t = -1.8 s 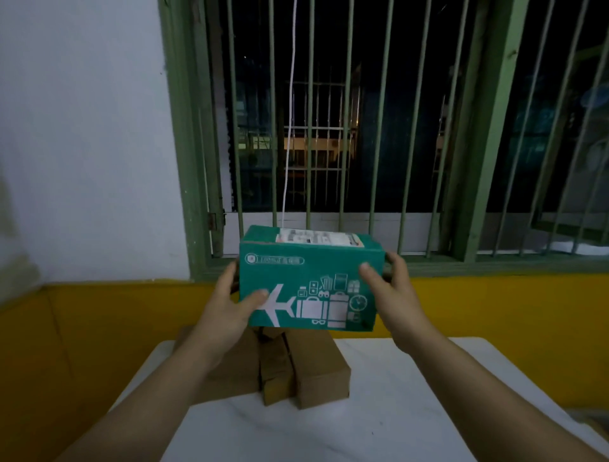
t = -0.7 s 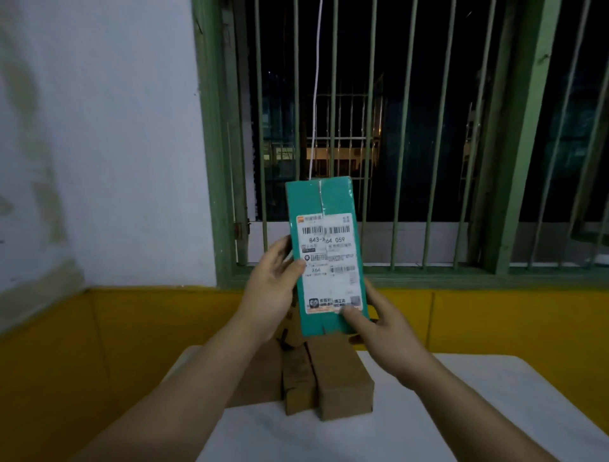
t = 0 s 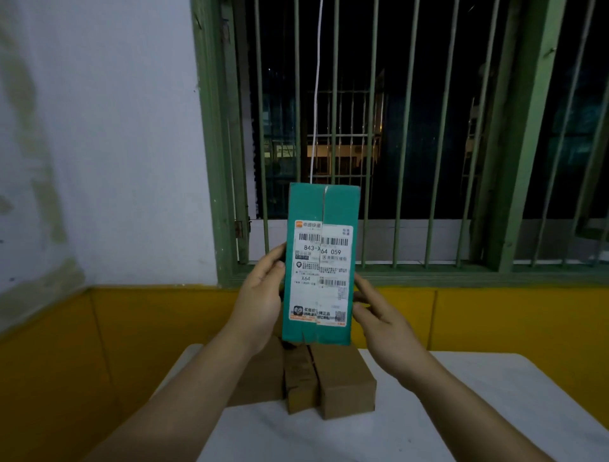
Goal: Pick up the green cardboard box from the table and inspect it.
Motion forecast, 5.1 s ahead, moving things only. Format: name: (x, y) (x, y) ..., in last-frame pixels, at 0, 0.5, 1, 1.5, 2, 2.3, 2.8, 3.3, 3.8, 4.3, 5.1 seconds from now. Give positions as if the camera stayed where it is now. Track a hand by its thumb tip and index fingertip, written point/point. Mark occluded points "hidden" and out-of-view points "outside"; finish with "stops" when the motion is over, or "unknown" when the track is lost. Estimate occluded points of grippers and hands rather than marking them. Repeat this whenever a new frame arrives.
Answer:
green cardboard box with airplane print: (321, 264) (333, 292) (336, 273) (334, 304) (339, 294) (339, 308) (328, 283) (329, 281) (323, 277) (326, 281) (314, 281)
left hand: (283, 259)/(293, 242) (282, 264)/(311, 277) (306, 283)/(310, 286) (311, 287)/(311, 262) (294, 268)/(315, 270) (307, 280)/(318, 272) (299, 287)/(297, 280) (284, 279)/(295, 266) (280, 280)/(291, 275) (297, 289)/(297, 270) (288, 284)/(306, 283)
right hand: (349, 296)/(348, 262) (367, 265)/(350, 281) (356, 298)/(355, 289) (356, 286)/(356, 259) (378, 271)/(357, 269) (362, 282)/(350, 275) (355, 292)/(358, 301) (354, 292)/(373, 268) (375, 280)/(371, 253) (349, 295)/(355, 271) (343, 292)/(344, 268)

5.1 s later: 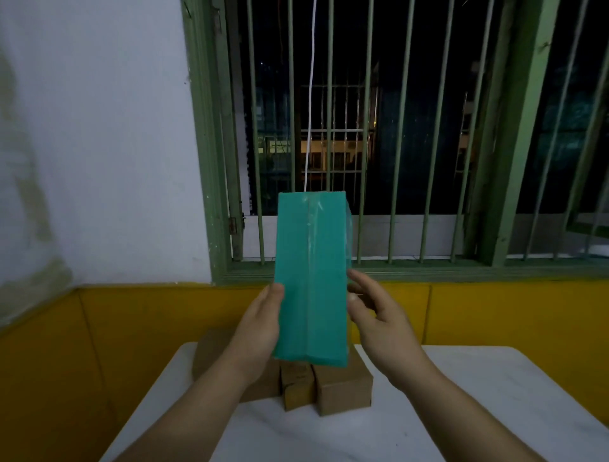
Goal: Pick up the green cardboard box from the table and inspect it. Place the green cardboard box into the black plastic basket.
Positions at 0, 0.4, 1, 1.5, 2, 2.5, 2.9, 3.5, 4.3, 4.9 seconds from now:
green cardboard box with airplane print: (312, 278) (324, 272) (314, 266) (325, 261) (331, 266) (448, 316) outside outside outside outside
left hand: (285, 281)/(304, 281) (275, 280)/(275, 260) (274, 287)/(287, 277) (297, 285)/(290, 255) (288, 290)/(314, 294) (400, 326)/(425, 323) outside outside outside outside
right hand: (342, 290)/(343, 265) (354, 295)/(365, 271) (367, 284)/(369, 263) (346, 293)/(348, 270) (367, 292)/(362, 271) (492, 349)/(490, 321) outside outside outside outside

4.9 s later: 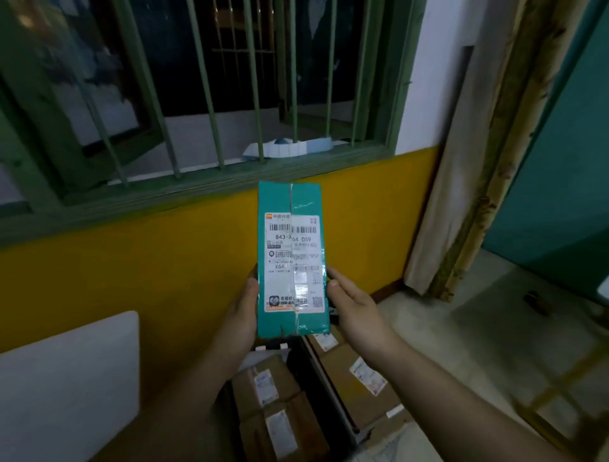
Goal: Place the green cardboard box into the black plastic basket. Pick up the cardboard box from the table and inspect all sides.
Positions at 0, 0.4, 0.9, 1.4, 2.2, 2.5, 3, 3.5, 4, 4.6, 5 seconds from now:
green cardboard box with airplane print: (292, 259) (298, 290) (302, 342) (296, 357) (271, 385) (264, 387) (258, 379) (258, 375) stops
left hand: (248, 282)/(274, 282) (275, 302)/(291, 308) (286, 345)/(293, 343) (287, 362)/(299, 362) (259, 391)/(251, 378) (259, 399)/(255, 380) (248, 393)/(250, 374) (250, 392)/(248, 373) (258, 381)/(245, 366) (238, 342)/(217, 316) (77, 439)/(37, 381)
right hand: (325, 276)/(319, 258) (315, 295)/(304, 289) (315, 341)/(307, 342) (308, 354)/(303, 354) (278, 382)/(287, 360) (280, 386)/(281, 364) (276, 381)/(272, 365) (272, 374)/(272, 360) (283, 367)/(286, 349) (287, 324)/(293, 295) (214, 365)/(210, 298)

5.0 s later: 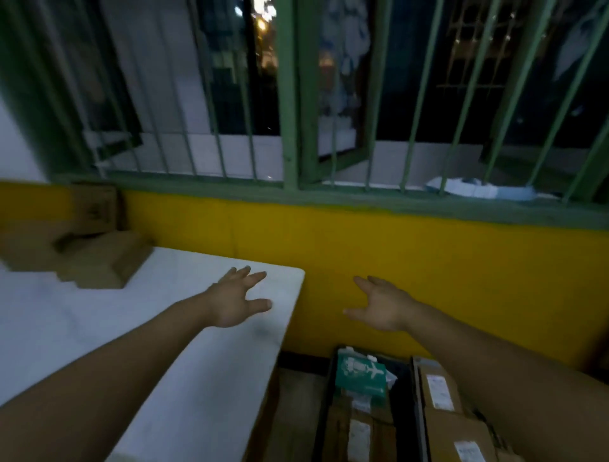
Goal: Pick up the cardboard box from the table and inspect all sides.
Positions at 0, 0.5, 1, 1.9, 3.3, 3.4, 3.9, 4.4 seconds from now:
large brown cardboard box with shipping label: (36, 246) (36, 246) (36, 246) (31, 243) outside outside (23, 178) (14, 174)
left hand: (271, 298)/(265, 266) outside outside outside outside outside outside outside
right hand: (340, 309)/(354, 271) (70, 298)/(107, 256) outside/(4, 248) (14, 235)/(42, 220) outside outside outside outside

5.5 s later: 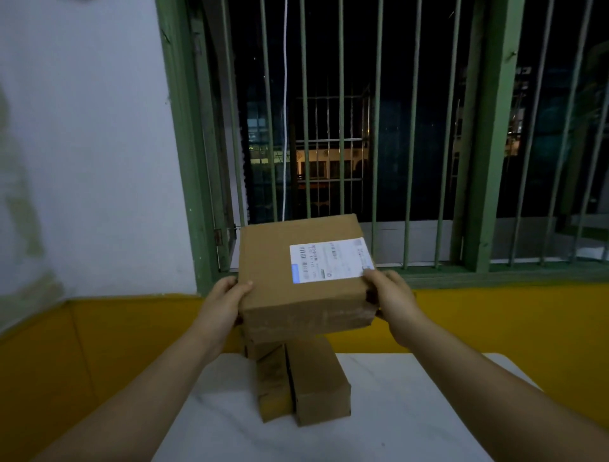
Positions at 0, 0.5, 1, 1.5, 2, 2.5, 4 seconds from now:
large brown cardboard box with shipping label: (305, 277) (302, 273) (294, 273) (299, 247) (307, 246) (302, 250) (305, 266)
left hand: (249, 277)/(252, 279) (248, 286)/(246, 264) (239, 263)/(209, 256) (254, 265)/(256, 245) (249, 260)/(256, 241) (241, 259)/(258, 245) (251, 289)/(260, 283)
right hand: (363, 268)/(363, 277) (346, 279)/(356, 261) (352, 285)/(364, 281) (348, 269)/(344, 258) (353, 266)/(349, 247) (364, 264)/(347, 258) (354, 292)/(357, 287)

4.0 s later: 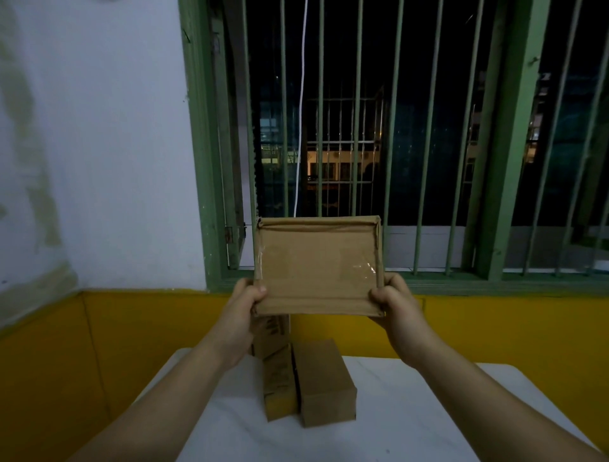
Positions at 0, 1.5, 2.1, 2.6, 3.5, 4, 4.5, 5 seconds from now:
large brown cardboard box with shipping label: (319, 267) (315, 304) (316, 300) (317, 307) (309, 273) (323, 279) (318, 276) (312, 278)
left hand: (264, 287)/(273, 282) (255, 270)/(275, 268) (252, 272)/(276, 273) (252, 277)/(272, 272) (255, 293)/(251, 265) (285, 276)/(297, 268) (269, 274)/(288, 270) (267, 277)/(285, 276)
right hand: (368, 295)/(370, 290) (373, 270)/(356, 268) (372, 272)/(354, 275) (377, 280)/(363, 274) (350, 287)/(367, 264) (352, 284)/(359, 265) (361, 273)/(355, 254) (358, 282)/(348, 260)

